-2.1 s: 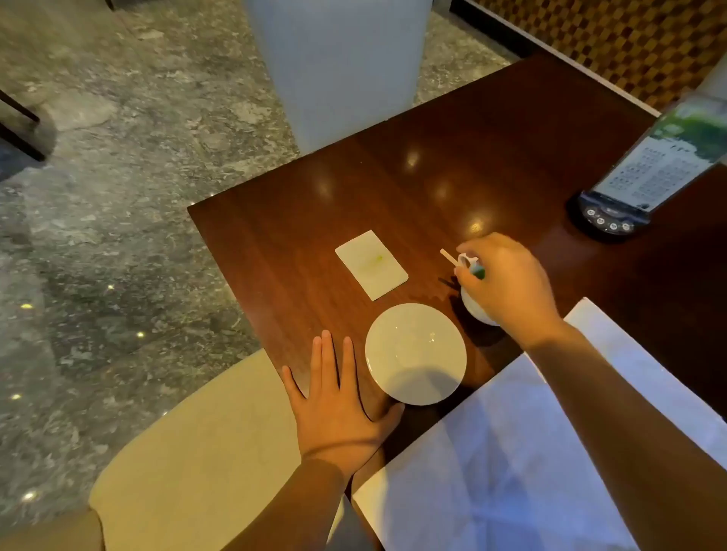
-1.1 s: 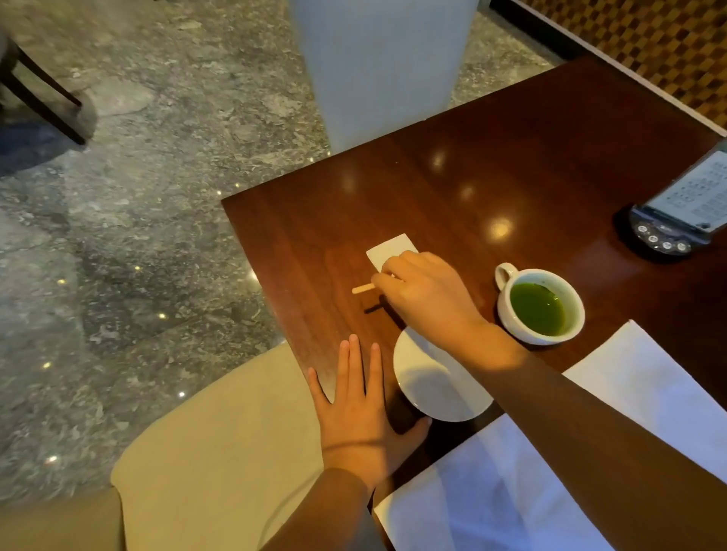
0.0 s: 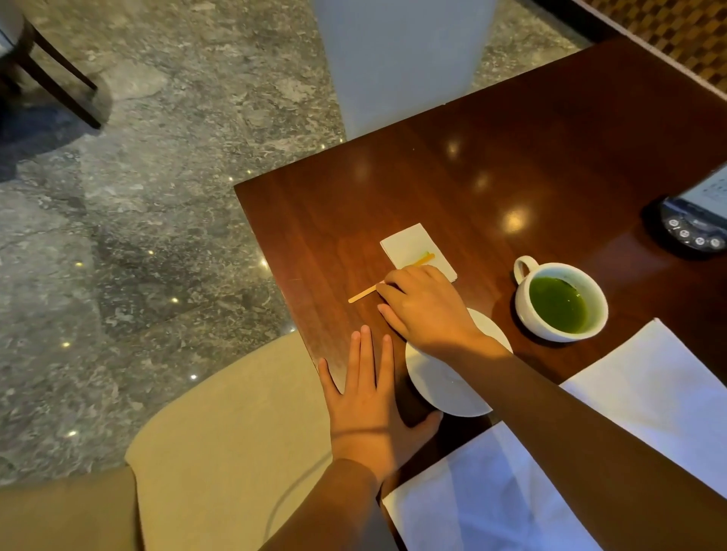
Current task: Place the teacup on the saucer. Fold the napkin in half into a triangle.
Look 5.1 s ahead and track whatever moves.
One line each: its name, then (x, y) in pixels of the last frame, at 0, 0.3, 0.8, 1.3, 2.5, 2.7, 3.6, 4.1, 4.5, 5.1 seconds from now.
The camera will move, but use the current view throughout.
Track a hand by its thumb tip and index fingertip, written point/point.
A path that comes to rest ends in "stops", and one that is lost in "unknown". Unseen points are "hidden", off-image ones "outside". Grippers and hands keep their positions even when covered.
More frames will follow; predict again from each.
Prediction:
white teacup of green tea: (560, 303) (560, 303) (553, 300) (512, 318) (459, 348) (458, 348) (464, 351) stops
large white cloth napkin: (545, 483) (545, 483) (545, 483) (545, 483) (545, 483) (545, 483) outside outside outside outside
left hand: (438, 403)/(387, 340) (440, 403)/(384, 344) (444, 404)/(387, 340) (443, 401)/(386, 342) (444, 400)/(387, 339) (442, 400)/(387, 339) outside/(617, 490) outside/(536, 471) outside/(504, 475) outside
right hand: (383, 304)/(386, 291) (462, 303)/(475, 267) (525, 323)/(547, 259) (475, 345)/(503, 266) (431, 387)/(465, 323) (432, 383)/(465, 318) (636, 539)/(631, 483) outside outside outside

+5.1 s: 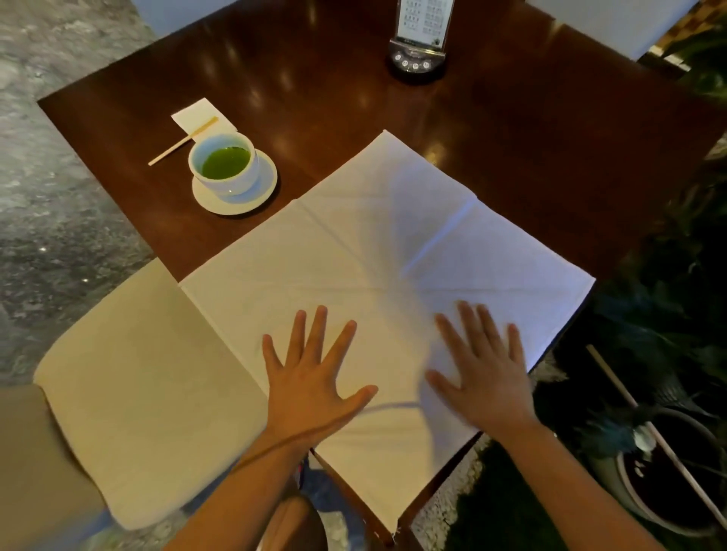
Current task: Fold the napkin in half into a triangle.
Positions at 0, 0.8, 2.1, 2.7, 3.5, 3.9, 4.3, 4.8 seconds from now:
large white cloth napkin: (389, 290) (381, 322) (388, 214) (391, 194) (382, 190) (382, 204) (395, 221) (420, 224)
left hand: (371, 383)/(348, 324) (384, 522)/(377, 439) (353, 232)/(360, 240) (368, 152)/(373, 157) (374, 159)/(365, 138) (391, 254)/(388, 241) (407, 269)/(388, 239) (424, 270)/(403, 238)
right hand: (429, 365)/(444, 310) (403, 521)/(398, 442) (438, 252)/(427, 248) (430, 156)/(428, 163) (421, 164)/(426, 151) (400, 253)/(409, 231) (452, 269)/(469, 236) (481, 268)/(501, 230)

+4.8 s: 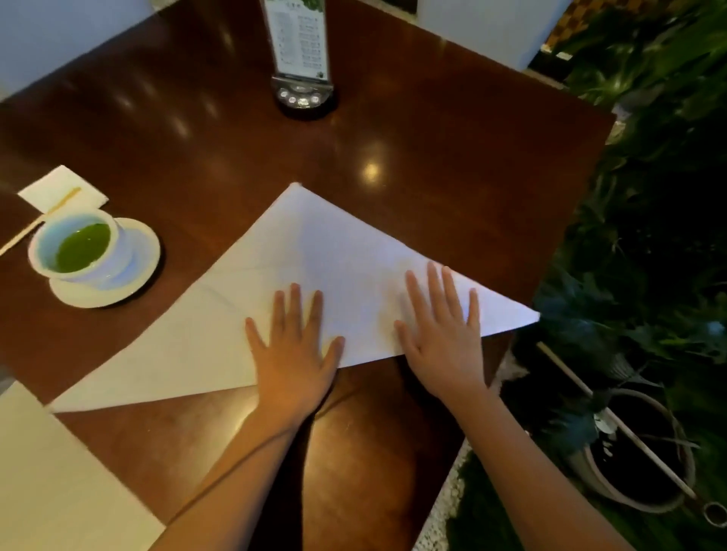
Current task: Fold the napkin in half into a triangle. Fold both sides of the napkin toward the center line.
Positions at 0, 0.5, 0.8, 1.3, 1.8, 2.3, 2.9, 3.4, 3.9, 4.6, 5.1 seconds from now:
large white cloth napkin: (307, 301) (306, 306) (301, 307) (310, 314) (304, 310) (305, 322) (306, 330) (278, 323) (270, 329) (261, 327) (263, 327)
left hand: (338, 330)/(314, 294) (258, 354)/(235, 314) (199, 383)/(156, 340) (320, 316)/(288, 283) (331, 316)/(287, 279) (331, 331)/(286, 288) (332, 338)/(291, 293) (310, 328)/(288, 288) (323, 340)/(315, 305) (329, 372)/(324, 326) (331, 377)/(324, 327)
right hand: (398, 317)/(412, 272) (308, 336)/(315, 289) (298, 350)/(311, 293) (290, 254)/(288, 221) (330, 278)/(325, 242) (513, 381)/(488, 350) (466, 271)/(460, 251) (317, 191)/(314, 198) (307, 217)/(307, 190) (283, 242)/(294, 203) (328, 309)/(320, 271)

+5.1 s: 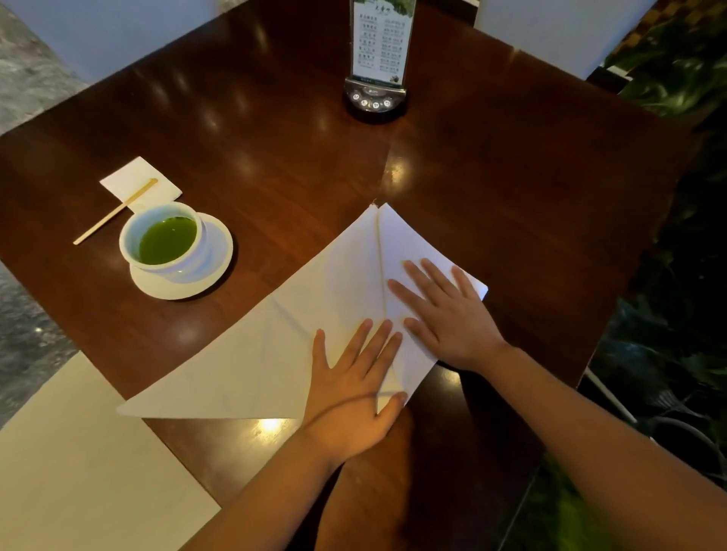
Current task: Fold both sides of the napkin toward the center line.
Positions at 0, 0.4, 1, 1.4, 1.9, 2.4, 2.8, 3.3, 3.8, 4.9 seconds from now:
large white cloth napkin: (335, 329) (334, 327) (350, 316) (347, 316) (340, 347) (359, 355) (361, 346) (380, 334) (386, 332) (387, 381)
left hand: (405, 387)/(395, 335) (406, 395)/(402, 340) (285, 382)/(260, 342) (194, 398)/(136, 379) (113, 410)/(110, 395) (220, 334)/(245, 336) (304, 309)/(320, 301) (354, 316)/(343, 281) (381, 377)/(383, 330) (350, 351)/(321, 311)
right hand: (403, 316)/(393, 277) (410, 323)/(399, 272) (298, 377)/(301, 327) (299, 383)/(301, 333) (284, 412)/(294, 355) (254, 362)/(264, 337) (341, 265)/(341, 269) (365, 242)/(371, 211) (352, 264)/(352, 226) (352, 310)/(354, 268)

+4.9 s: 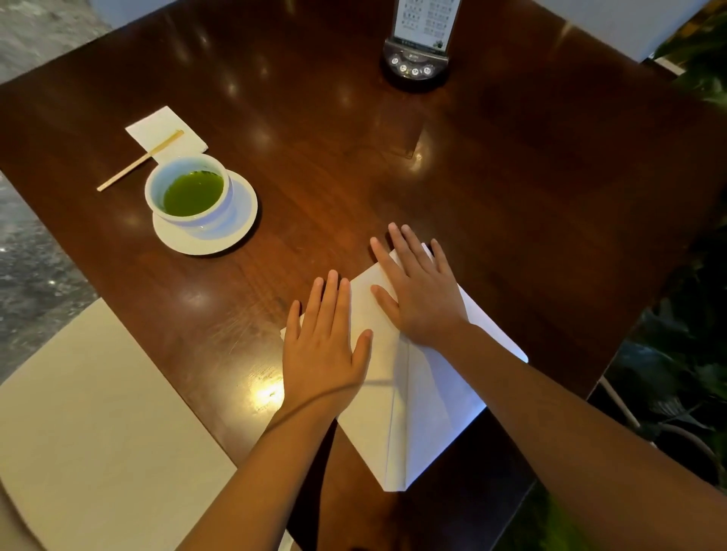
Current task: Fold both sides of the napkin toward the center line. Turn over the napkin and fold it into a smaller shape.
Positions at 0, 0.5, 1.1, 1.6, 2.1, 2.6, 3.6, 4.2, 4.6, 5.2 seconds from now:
large white cloth napkin: (403, 358) (403, 382) (403, 392) (404, 343) (426, 311) (415, 329) stops
left hand: (370, 323)/(343, 281) (359, 330)/(345, 299) (351, 318)/(355, 308) (348, 274)/(354, 274) (350, 361)/(376, 336) (408, 308)/(399, 275) (402, 320)/(368, 271) (425, 420)/(410, 353) (432, 434)/(411, 360) (378, 398)/(396, 386)
right hand: (374, 284)/(378, 241) (454, 314)/(460, 294) (451, 319)/(455, 318) (459, 283)/(461, 288) (494, 396)/(478, 355) (402, 313)/(412, 278) (388, 246)/(419, 206) (431, 403)/(437, 336) (434, 422)/(435, 351) (461, 400)/(448, 396)

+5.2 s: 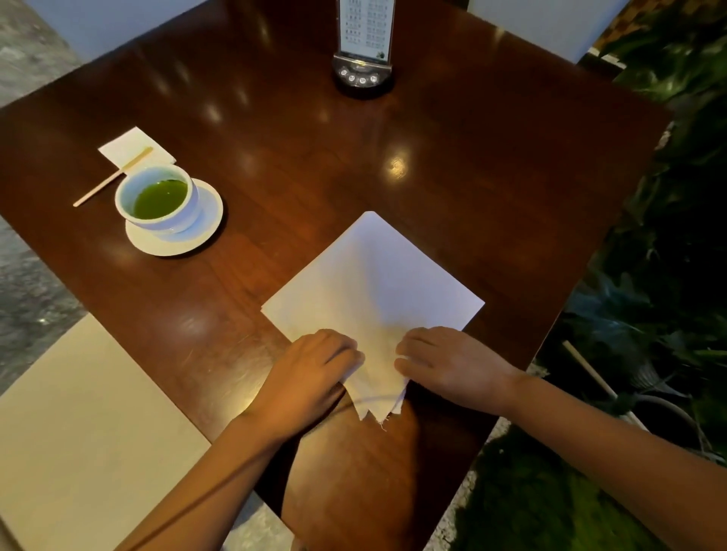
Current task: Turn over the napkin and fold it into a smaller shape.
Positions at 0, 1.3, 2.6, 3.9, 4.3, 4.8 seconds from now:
large white cloth napkin: (373, 304) (363, 304) (377, 307) (362, 333) (378, 335) (386, 326)
left hand: (342, 371)/(358, 358) (314, 287)/(322, 277) (373, 290)/(370, 254) (339, 352)/(306, 306) (392, 318)/(363, 275) (392, 292)/(369, 259)
right hand: (417, 366)/(406, 364) (410, 290)/(407, 284) (395, 311)/(411, 275) (385, 348)/(391, 304) (432, 346)/(444, 309) (468, 324)/(470, 325)

